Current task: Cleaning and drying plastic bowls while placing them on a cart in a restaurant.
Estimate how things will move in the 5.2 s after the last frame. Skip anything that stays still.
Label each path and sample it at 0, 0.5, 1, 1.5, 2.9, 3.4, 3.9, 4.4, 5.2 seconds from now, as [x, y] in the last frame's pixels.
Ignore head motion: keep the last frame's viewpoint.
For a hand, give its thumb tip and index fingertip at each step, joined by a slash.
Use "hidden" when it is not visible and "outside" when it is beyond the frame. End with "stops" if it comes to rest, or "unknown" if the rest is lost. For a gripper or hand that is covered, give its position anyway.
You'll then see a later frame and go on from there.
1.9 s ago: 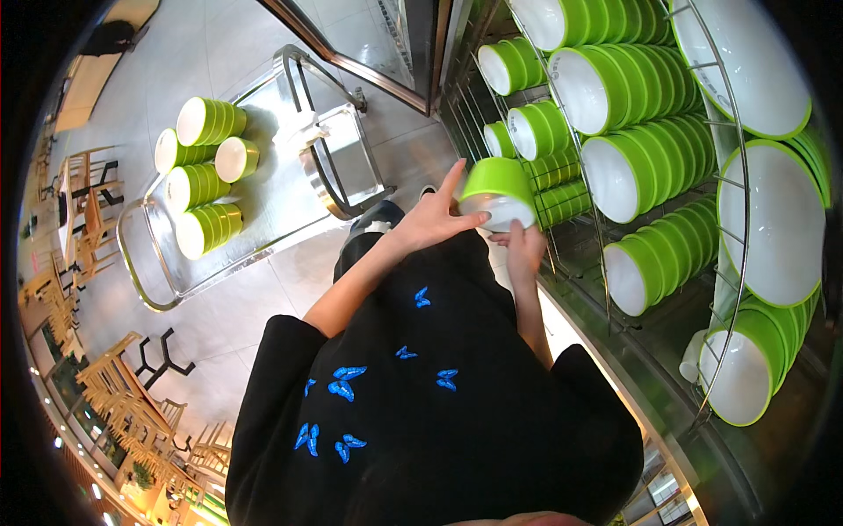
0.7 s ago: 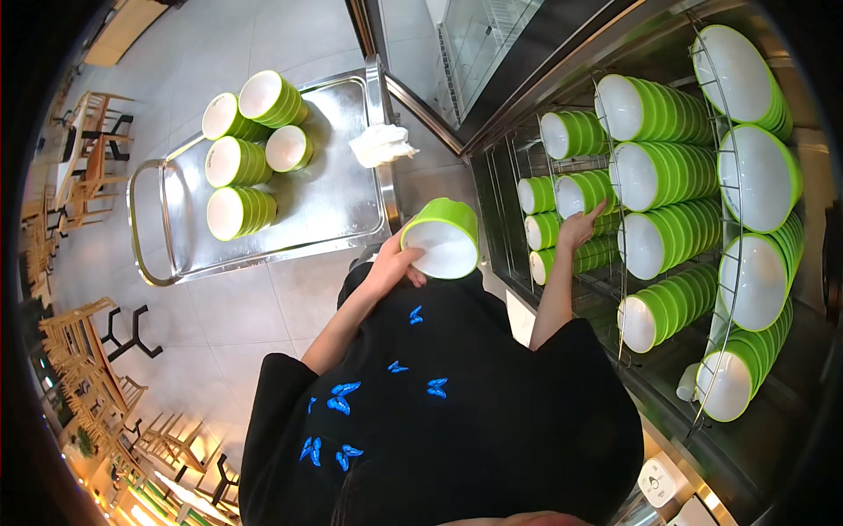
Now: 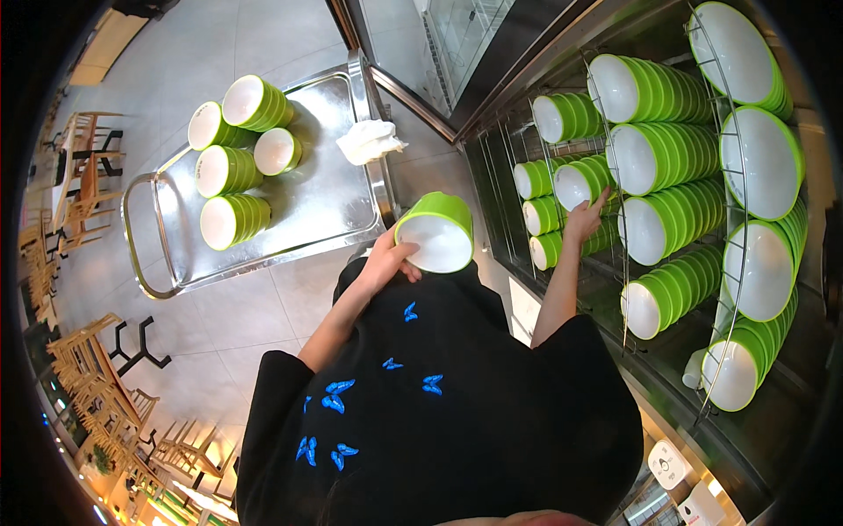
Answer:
stack of green bowls: [436, 234] [436, 236] [432, 235] [403, 231] [240, 162] [262, 138] [258, 147] stops
stack of green bowls: [582, 183] [584, 182] [578, 177] [565, 180] hidden hidden [285, 150] stops
stack of green bowls: hidden hidden hidden [600, 175] [600, 175] [600, 175] [600, 175] [590, 171] [573, 194]
left hand: [413, 249]/[419, 226] [415, 250]/[415, 218] [415, 246]/[418, 235] [398, 241]/[404, 232] [272, 169]/[289, 162] [276, 146]/[294, 145] [256, 159]/[274, 162] [368, 203]/[375, 198] [456, 209]/[461, 206]
right hand: [587, 201]/[610, 188] [586, 200]/[611, 187] [588, 194]/[606, 175] [573, 196]/[580, 187] [307, 138]/[310, 136] [394, 212]/[397, 198] [564, 220]/[569, 211] [585, 175]/[596, 177] [579, 209]/[583, 205]

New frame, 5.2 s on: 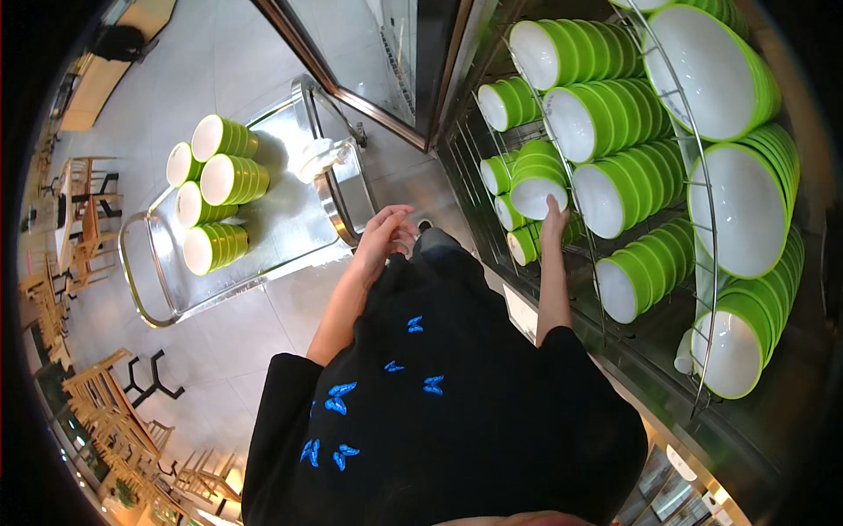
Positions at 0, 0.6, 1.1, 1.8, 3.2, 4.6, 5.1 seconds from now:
stack of green bowls: [539, 181] [381, 209] [264, 228] [263, 225] [251, 227] stops
stack of green bowls: hidden [571, 147] [571, 147] [571, 147] hidden [296, 229] [268, 212]
left hand: [402, 213]/[410, 209] [391, 270]/[350, 193] [265, 252]/[258, 237] [274, 241]/[270, 236] [300, 289]/[292, 292] [285, 264]/[242, 241] [246, 246]/[247, 244]
right hand: [551, 196]/[556, 192] [442, 213]/[444, 185] [295, 219]/[293, 209] [273, 218]/[287, 217] [566, 184]/[576, 176] [312, 221]/[306, 200] [264, 207]/[275, 204]

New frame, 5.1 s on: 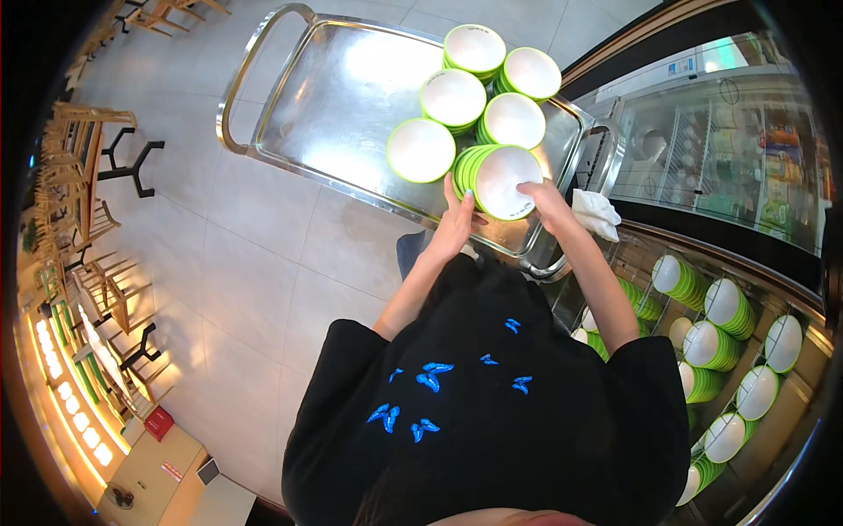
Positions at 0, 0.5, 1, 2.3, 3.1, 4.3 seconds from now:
stack of green bowls: [503, 181] [510, 186] [602, 139] [564, 119] stops
stack of green bowls: [682, 333] [682, 333] [682, 333] hidden hidden [591, 107]
left hand: [470, 193]/[446, 177] [457, 193]/[450, 181] [447, 211]/[447, 200] [416, 246]/[404, 247] [415, 297]/[412, 298] [390, 269]/[392, 269]
right hand: [519, 184]/[513, 182] [530, 191]/[526, 175] [603, 155]/[599, 152] [648, 329]/[643, 329] [625, 340]/[622, 335] [596, 129]/[584, 126]

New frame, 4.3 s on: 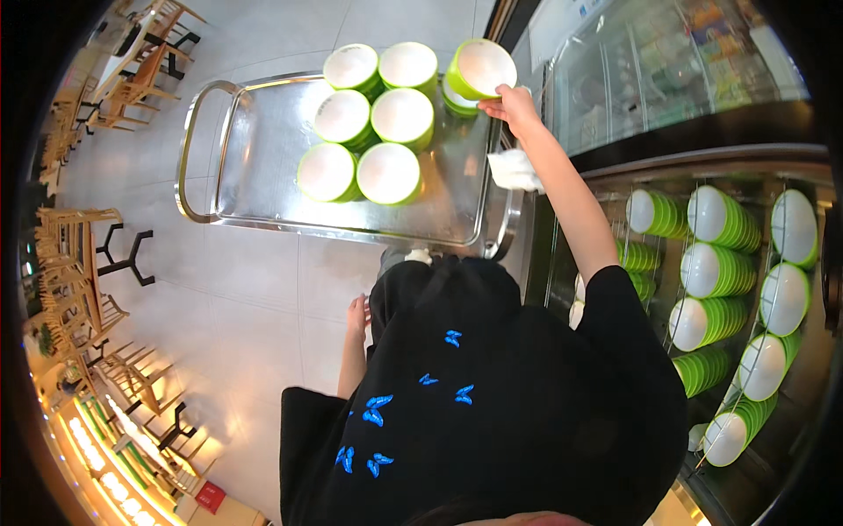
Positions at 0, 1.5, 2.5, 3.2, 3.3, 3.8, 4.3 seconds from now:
stack of green bowls: [481, 71] [464, 82] stops
stack of green bowls: [651, 213] [644, 208] [644, 215] [618, 205] [586, 170] [485, 66] [492, 55]
left hand: [362, 293]/[367, 294] [391, 274]/[398, 279] [399, 286]/[400, 281] [390, 286]/[391, 283] [388, 286]/[388, 283] [376, 305]/[378, 302] [363, 292]/[366, 289]
right hand: [498, 89]/[489, 93] [632, 214]/[664, 215] [656, 222]/[662, 212] [636, 218]/[632, 204] [605, 181]/[596, 171] [501, 79]/[502, 83] [511, 72]/[513, 64]

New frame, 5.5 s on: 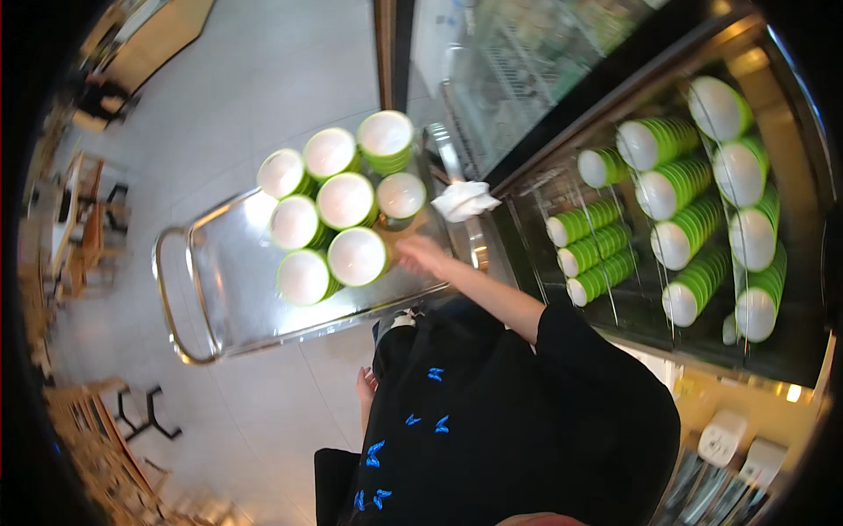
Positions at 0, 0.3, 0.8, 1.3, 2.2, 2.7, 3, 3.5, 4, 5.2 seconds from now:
stack of green bowls: [602, 167] [602, 167] [610, 169] [597, 184] [503, 194] [424, 178] [420, 175] [412, 185] stops
left hand: [359, 367]/[368, 365] [366, 334]/[371, 334] [406, 354]/[408, 355] [440, 304]/[435, 300] [498, 233]/[453, 195] [426, 196]/[407, 205] [417, 188]/[414, 197] [429, 208]/[397, 209] [475, 218]/[469, 208] [510, 250]/[507, 236]
right hand: [399, 243]/[400, 249] [554, 202]/[546, 197] [595, 177]/[610, 167] [602, 190]/[603, 188] [524, 202]/[513, 185] [445, 189]/[441, 177] [443, 183]/[443, 176] [433, 205]/[441, 194] [615, 196]/[623, 194] [636, 180]/[651, 180]

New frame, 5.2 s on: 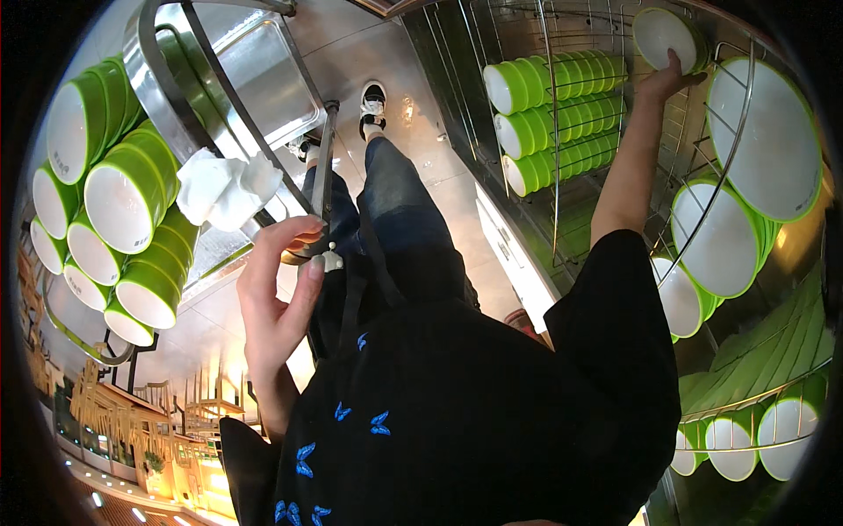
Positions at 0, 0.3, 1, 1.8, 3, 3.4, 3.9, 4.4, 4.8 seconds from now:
stack of green bowls: [668, 41] [675, 55] [660, 63] [627, 124] [211, 392] [242, 253] [228, 204] [198, 210] [198, 210]
left hand: [316, 263]/[311, 226] [342, 274]/[340, 231] [386, 304]/[392, 262] [639, 169]/[652, 84] [261, 367]/[157, 323] [223, 222]/[241, 190] [218, 201]/[239, 171] [230, 226]/[238, 201] [241, 254]/[248, 246]
right hand: [667, 55]/[690, 67] [666, 65]/[682, 65] [669, 104]/[665, 77] [631, 160]/[621, 128] [324, 298]/[259, 200] [272, 226]/[262, 194] [258, 175]/[262, 148] [220, 169]/[242, 114] [250, 138]/[216, 98]

